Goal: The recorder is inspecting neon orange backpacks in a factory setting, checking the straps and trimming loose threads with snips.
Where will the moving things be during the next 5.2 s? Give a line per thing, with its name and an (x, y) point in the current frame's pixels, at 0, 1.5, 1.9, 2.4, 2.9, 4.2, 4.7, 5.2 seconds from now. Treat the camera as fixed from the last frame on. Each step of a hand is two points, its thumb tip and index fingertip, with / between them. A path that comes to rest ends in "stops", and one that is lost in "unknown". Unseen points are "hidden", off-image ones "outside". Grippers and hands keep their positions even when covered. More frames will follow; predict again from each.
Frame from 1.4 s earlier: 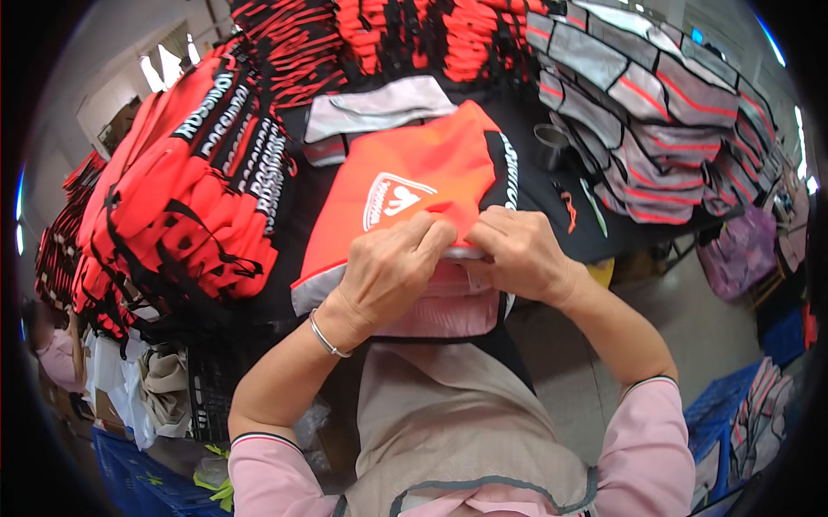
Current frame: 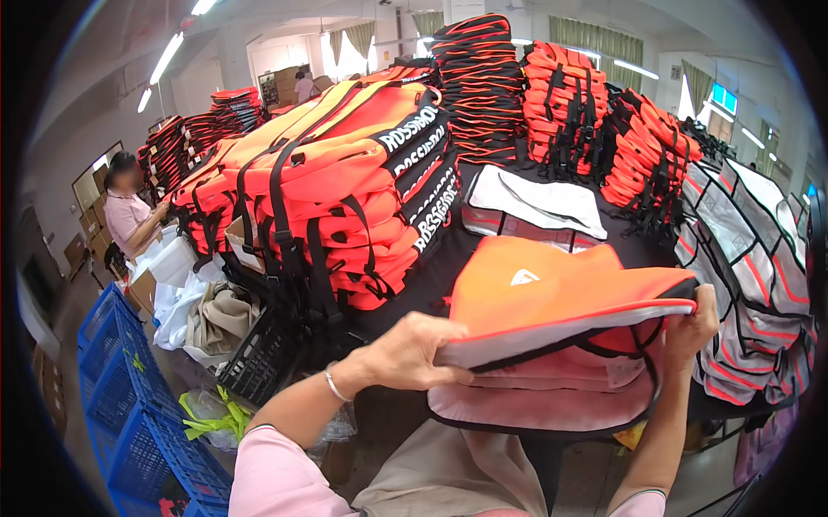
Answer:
neon orange backpack with black straps: (563, 323) (600, 337) (619, 343) (611, 334) (619, 343) (496, 364) (488, 379) (504, 372)
left hand: (467, 380)/(472, 348) (566, 223)/(582, 226) (565, 259)/(584, 251) (553, 254)/(573, 214) (574, 260)/(615, 190) (404, 195)/(415, 190) (495, 344)/(508, 321) (540, 277)/(541, 263)
right hand: (682, 285)/(693, 298) (658, 259)/(663, 282) (666, 251)/(674, 282) (645, 263)/(655, 291) (671, 253)/(679, 286) (625, 279)/(618, 270) (584, 321)/(585, 324) (579, 310)/(589, 308)

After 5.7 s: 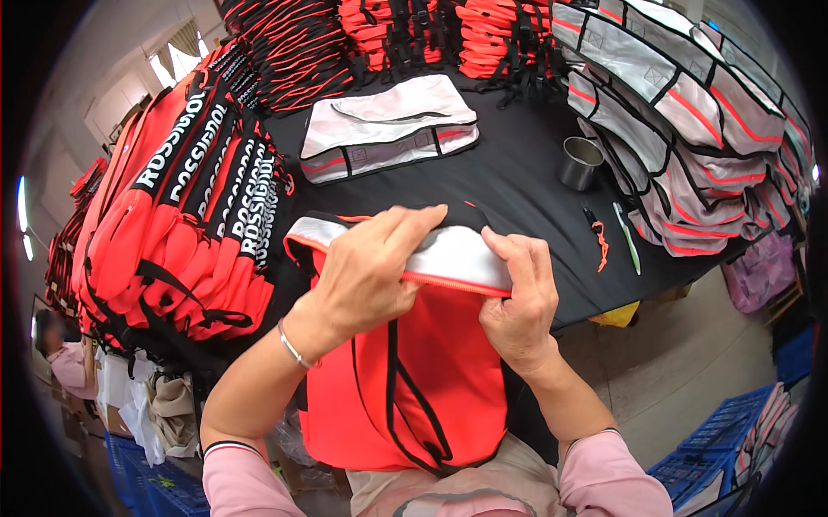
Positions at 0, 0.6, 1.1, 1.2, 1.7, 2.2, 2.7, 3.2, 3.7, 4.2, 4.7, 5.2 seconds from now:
neon orange backpack with black straps: (408, 346) (392, 385) (421, 363) (425, 362) (420, 351) (409, 329) (382, 365) (377, 393) (386, 397) (397, 347) (421, 320) (420, 329)
left hand: (406, 263)/(437, 211) (420, 470)/(425, 459) (426, 311)/(448, 318) (436, 327)/(455, 339) (443, 374)/(447, 328) (316, 227)/(313, 209) (318, 262)/(302, 242) (356, 392)/(331, 398) (370, 346)/(365, 372) (267, 253)/(287, 248) (357, 265)/(326, 232) (412, 263)/(419, 227)
right hand: (505, 283)/(490, 230) (457, 470)/(448, 464) (439, 279)/(451, 289) (436, 283)/(450, 291) (443, 261)/(448, 276) (549, 201)/(546, 226) (328, 255)/(314, 230) (384, 406)/(411, 397) (346, 318)/(365, 294) (467, 208)/(459, 200) (474, 162)/(486, 157) (486, 256)/(454, 244)

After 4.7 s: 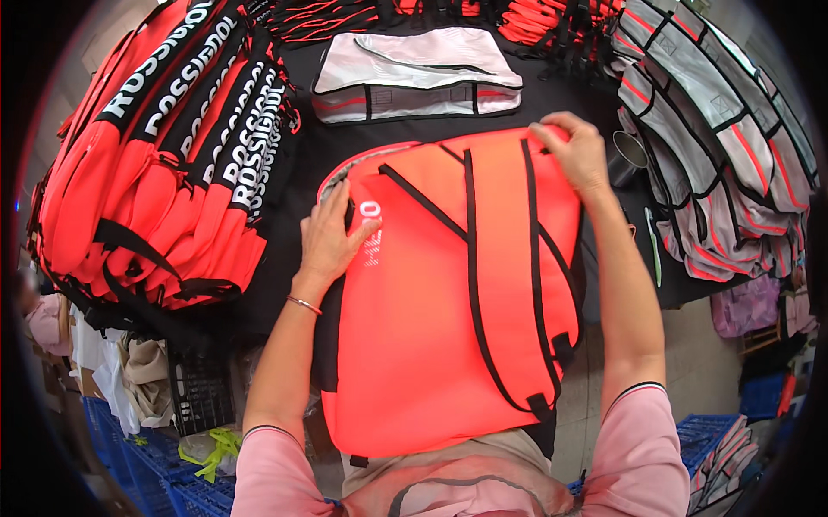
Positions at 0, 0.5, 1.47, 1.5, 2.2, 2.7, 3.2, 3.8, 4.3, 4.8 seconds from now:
neon orange backpack with black straps: (442, 297) (447, 311) (431, 303) (429, 305) (434, 317) (434, 316) (435, 318) (440, 314) stops
thread snips with orange cord: (626, 217) (626, 217) (626, 217) (624, 216) (573, 213) (554, 213) (517, 232) (526, 259) stops
left hand: (374, 223)/(342, 180) (445, 233)/(465, 194) (358, 127)/(349, 124) (354, 125)/(347, 124) (505, 258)/(505, 222) (495, 252)/(488, 216) (468, 249)/(464, 238) (500, 240)/(497, 233) (489, 238)/(490, 233) (484, 235)/(488, 223)
right hand: (530, 133)/(541, 130) (531, 240)/(502, 221) (556, 163)/(560, 164) (581, 172)/(585, 174) (557, 218)/(566, 201) (543, 221)/(551, 220) (520, 235)/(517, 225) (530, 259)/(520, 248) stops

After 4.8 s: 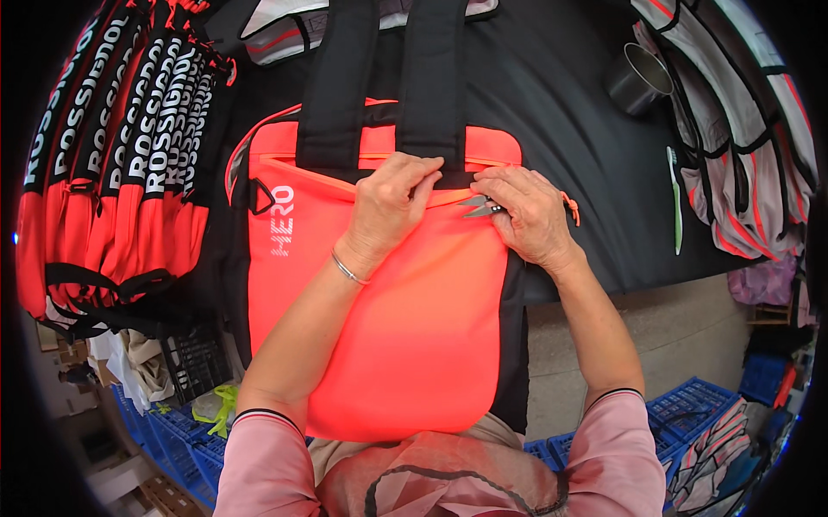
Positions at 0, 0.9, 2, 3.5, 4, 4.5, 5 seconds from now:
neon orange backpack with black straps: (384, 282) (381, 273) (376, 275) (382, 276) (380, 274) (382, 275) (361, 275)
thread snips with orange cord: (485, 207) (485, 159) (446, 114) (430, 151) (372, 162) (364, 164) (432, 145)
left hand: (434, 174)/(437, 159) (443, 175)/(438, 169) (476, 256)/(466, 244) (356, 171)/(349, 160) (348, 166)/(334, 170) (345, 163)/(337, 167) (292, 165)/(296, 166)
right hand: (499, 205)/(482, 186) (494, 165)/(503, 147) (430, 122)/(442, 113) (427, 152)/(434, 141) (381, 170)/(393, 155) (374, 168)/(380, 154) (411, 146)/(413, 132)

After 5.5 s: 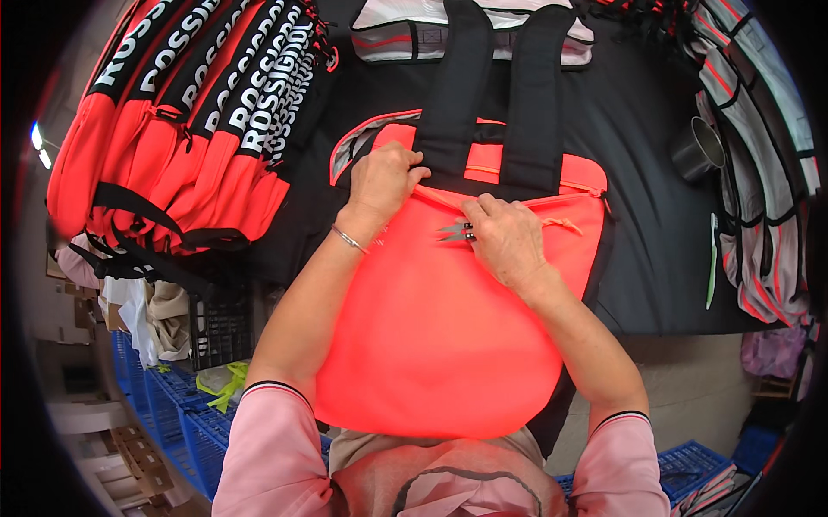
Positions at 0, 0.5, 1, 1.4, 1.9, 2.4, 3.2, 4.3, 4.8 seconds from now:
neon orange backpack with black straps: (453, 284) (455, 283) (458, 285) (452, 285) (450, 287) (440, 284) (458, 288) (433, 294) (427, 311)
thread snips with orange cord: (459, 233) (465, 238) (442, 146) (418, 171) (463, 147) (484, 198) (523, 186) (511, 225) (527, 205)
left hand: (422, 168)/(415, 158) (405, 169)/(402, 166) (398, 170)/(392, 167) (399, 170)/(393, 168) (375, 198)/(374, 197) (294, 318)/(285, 303) (459, 238)/(462, 195) (318, 177)/(326, 158) (351, 251)/(324, 226)
right hand: (475, 225)/(474, 215) (476, 231)/(471, 209) (433, 152)/(452, 140) (417, 175)/(430, 163) (460, 159)/(477, 141) (489, 195)/(482, 180) (504, 180)/(507, 187) (510, 225)/(501, 213) (507, 208)/(505, 194)

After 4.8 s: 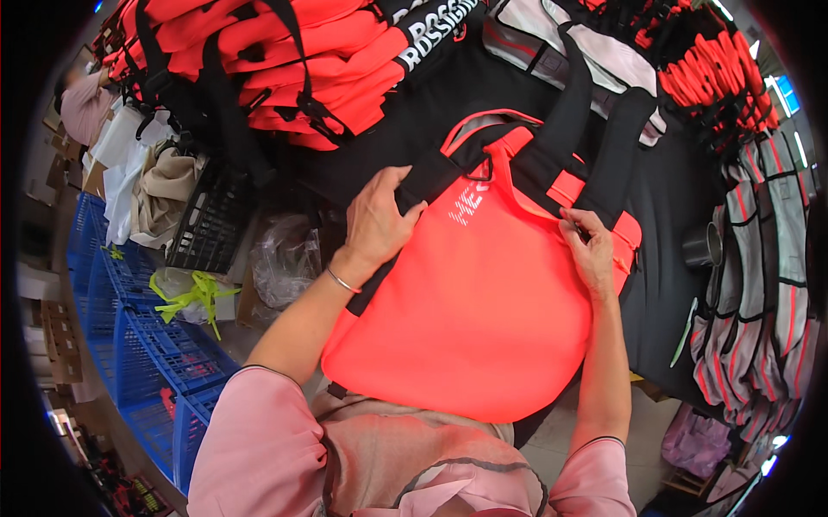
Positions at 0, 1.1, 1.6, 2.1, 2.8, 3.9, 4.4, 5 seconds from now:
neon orange backpack with black straps: (476, 284) (455, 293) (449, 293) (452, 282) (467, 280) (498, 286) (493, 287) (492, 283)
thread snips with orange cord: (578, 230) (403, 233) (435, 238) (515, 225) (516, 224) hidden hidden hidden
left hand: (420, 204)/(406, 171) (375, 324)/(362, 285) (375, 319)/(353, 289) (411, 249)/(388, 188) (400, 213)/(403, 193) (389, 314)/(373, 281) (387, 319)/(371, 286) (389, 315)/(367, 287)
right hand: (562, 225)/(563, 215) (379, 237)/(392, 216) (407, 235)/(409, 225) (496, 210)/(481, 223) (494, 209)/(479, 222) unknown

